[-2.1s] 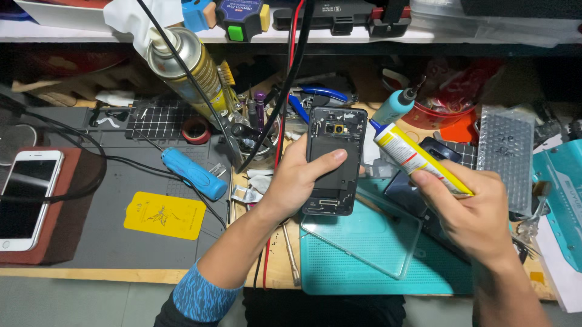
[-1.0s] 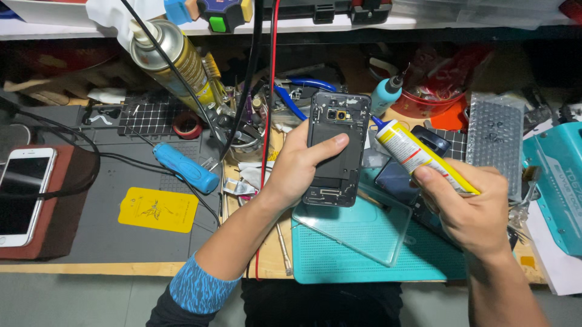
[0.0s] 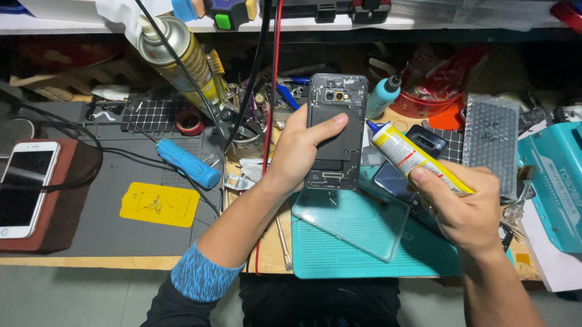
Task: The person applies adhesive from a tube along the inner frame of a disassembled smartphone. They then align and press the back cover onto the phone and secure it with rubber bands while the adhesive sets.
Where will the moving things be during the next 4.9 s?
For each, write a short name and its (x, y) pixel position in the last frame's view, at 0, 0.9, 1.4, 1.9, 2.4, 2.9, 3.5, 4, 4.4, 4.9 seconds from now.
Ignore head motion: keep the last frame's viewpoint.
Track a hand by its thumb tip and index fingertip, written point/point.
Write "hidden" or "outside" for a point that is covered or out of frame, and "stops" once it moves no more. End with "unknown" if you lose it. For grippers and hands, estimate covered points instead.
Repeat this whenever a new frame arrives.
black smartphone with back removed: (335, 132) (333, 117) (332, 112) (325, 103) (317, 97) (311, 94) (322, 101) (323, 113) (329, 111) (331, 107)
yellow adhesive tube with blue nozzle: (416, 161) (415, 168) (417, 172) (411, 173) (405, 177) (402, 182) (382, 194) (371, 167) (354, 157) (353, 156)
left hand: (341, 118)/(346, 109) (338, 102)/(346, 93) (336, 96)/(348, 89) (327, 86)/(338, 80) (318, 79)/(326, 75) (310, 74)/(315, 66) (291, 63)/(353, 77) (290, 94)/(344, 92) (300, 106)/(346, 98) (301, 106)/(347, 95)
right hand: (419, 173)/(414, 187) (418, 180)/(414, 194) (421, 186)/(417, 191) (416, 187)/(407, 191) (410, 190)/(403, 195) (405, 194)/(401, 203) (385, 213)/(390, 203) (369, 183)/(376, 178) (351, 172)/(362, 172) (351, 172)/(362, 172)

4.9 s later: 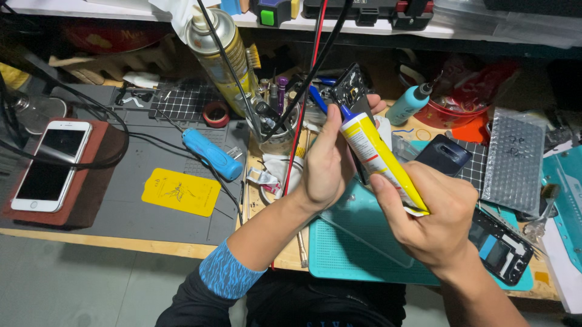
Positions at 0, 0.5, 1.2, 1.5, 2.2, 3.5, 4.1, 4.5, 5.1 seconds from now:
black smartphone with back removed: (357, 111) (359, 111) (354, 110) (350, 106) (343, 98) (336, 93) (322, 92) (318, 88) (324, 88)
yellow adhesive tube with blue nozzle: (379, 160) (380, 166) (381, 173) (381, 173) (383, 178) (390, 186) (388, 191) (389, 193) (391, 197)
left hand: (328, 107)/(375, 100) (329, 108)/(373, 97) (320, 102)/(370, 90) (314, 96)/(367, 84) (305, 86)/(361, 75) (296, 82)/(343, 67) (275, 77)/(326, 57) (269, 74)/(328, 54) (272, 67)/(337, 56)
right hand: (376, 175)/(386, 176) (376, 181)/(387, 189) (378, 186)/(380, 184) (378, 187)/(381, 193) (381, 191)/(383, 200) (390, 199)/(392, 210) (387, 206)/(393, 216) (387, 208)/(394, 216) (391, 212)/(396, 221)

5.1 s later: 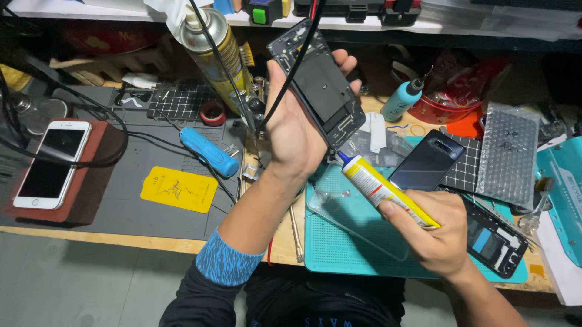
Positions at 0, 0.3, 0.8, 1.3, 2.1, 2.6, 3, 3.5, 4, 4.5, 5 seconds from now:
black smartphone with back removed: (317, 84) (332, 88) (344, 94) (342, 95) (337, 96) (333, 96) (332, 97) (330, 97) (327, 99) (327, 102) (329, 103)
yellow adhesive tube with blue nozzle: (386, 192) (384, 194) (385, 194) (385, 192) (388, 191) (391, 192) (395, 193) (397, 195) (399, 194) (406, 181) (406, 179)
left hand: (266, 65)/(329, 53) (283, 56)/(353, 61) (306, 57)/(369, 66) (300, 55)/(367, 63) (296, 50)/(363, 64) (294, 50)/(361, 65) (291, 50)/(359, 64) (294, 50)/(358, 68) (291, 48)/(359, 69) (291, 57)/(354, 69) (293, 58)/(357, 72)
right hand: (386, 206)/(391, 216) (386, 210)/(390, 219) (387, 212)/(393, 221) (387, 210)/(392, 218) (390, 207)/(395, 218) (393, 207)/(398, 218) (396, 209)/(401, 218) (398, 209)/(403, 220) (403, 210)/(408, 221) (406, 198)/(406, 205) (406, 195)/(406, 202)

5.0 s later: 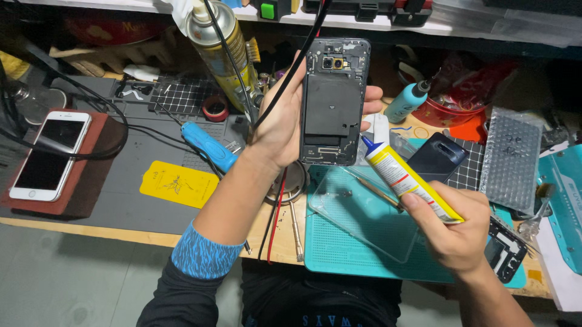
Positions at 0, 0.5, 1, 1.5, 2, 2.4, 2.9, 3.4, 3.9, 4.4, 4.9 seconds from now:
black smartphone with back removed: (334, 103) (335, 104) (335, 102) (335, 99) (334, 94) (334, 89) (330, 84) (331, 84) (346, 124) (329, 170) (317, 176)
yellow adhesive tube with blue nozzle: (408, 182) (409, 181) (411, 184) (412, 187) (413, 189) (415, 186) (414, 182) (416, 182) (460, 172) (440, 181) (433, 187)
left hand: (299, 56)/(363, 72) (301, 58)/(365, 70) (300, 54)/(365, 70) (295, 50)/(363, 64) (293, 47)/(362, 57) (295, 47)/(358, 53) (288, 49)/(349, 44) (284, 47)/(349, 43) (324, 73)/(377, 108) (350, 124)/(361, 169) (347, 137)/(336, 190)
right hand: (408, 197)/(408, 205) (409, 196)/(409, 205) (409, 197)/(413, 208) (411, 200)/(413, 214) (409, 204)/(412, 211) (412, 202)/(415, 208) (411, 196)/(418, 206) (410, 201)/(415, 202) (458, 190)/(454, 183) (433, 198)/(444, 189) (428, 205)/(434, 194)

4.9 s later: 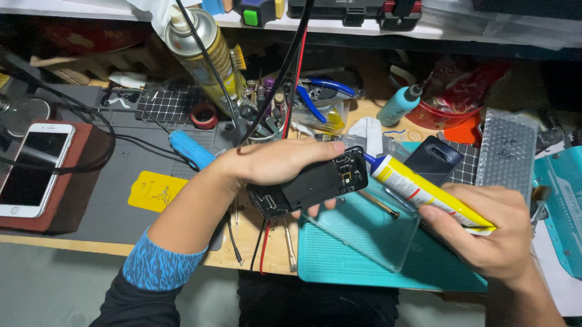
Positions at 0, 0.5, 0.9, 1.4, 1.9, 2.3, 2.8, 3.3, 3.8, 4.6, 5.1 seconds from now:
black smartphone with back removed: (309, 183) (309, 180) (309, 179) (310, 179) (310, 179) (309, 178) (309, 170) (310, 167) (310, 164) stops
yellow adhesive tube with blue nozzle: (427, 193) (424, 189) (423, 188) (426, 188) (427, 190) (426, 190) (423, 179) (423, 177) (425, 177) (431, 178) (433, 177)
left hand: (339, 144)/(329, 197) (340, 143)/(334, 189) (341, 142)/(333, 189) (341, 141)/(337, 189) (338, 138)/(342, 185) (337, 137)/(344, 180) (331, 125)/(340, 175) (326, 120)/(343, 167) (321, 116)/(345, 161) (317, 113)/(348, 159) (311, 110)/(349, 149)
right hand: (423, 211)/(429, 200) (419, 205)/(424, 201) (418, 204)/(424, 201) (421, 204)/(429, 205) (421, 206)/(427, 204) (421, 206)/(426, 203) (420, 196)/(420, 188) (423, 190)/(423, 197) (426, 190)/(425, 199) (433, 192)/(434, 204) (435, 191)/(437, 208)

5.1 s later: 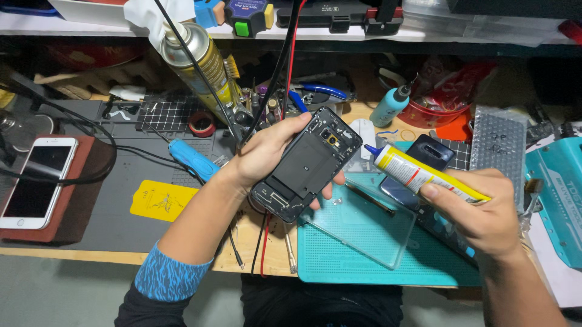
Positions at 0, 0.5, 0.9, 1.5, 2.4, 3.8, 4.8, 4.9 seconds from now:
black smartphone with back removed: (305, 164) (306, 162) (327, 178) (342, 173) (311, 157) (333, 165) (324, 162) (322, 162)
yellow adhesive tube with blue nozzle: (426, 174) (435, 171) (424, 126) (398, 116) (428, 110) (384, 115) (428, 101) (424, 107)
left hand: (304, 114)/(343, 151) (298, 110)/(340, 141) (317, 133)/(355, 160) (329, 145)/(352, 174) (283, 116)/(334, 135) (315, 138)/(333, 163) (292, 122)/(351, 135) (286, 120)/(348, 128)
right hand: (429, 188)/(432, 204) (436, 184)/(429, 194) (422, 152)/(419, 125) (361, 148)/(368, 143) (397, 139)/(407, 145) (346, 150)/(355, 139) (391, 129)/(400, 123) (398, 139)/(403, 108)

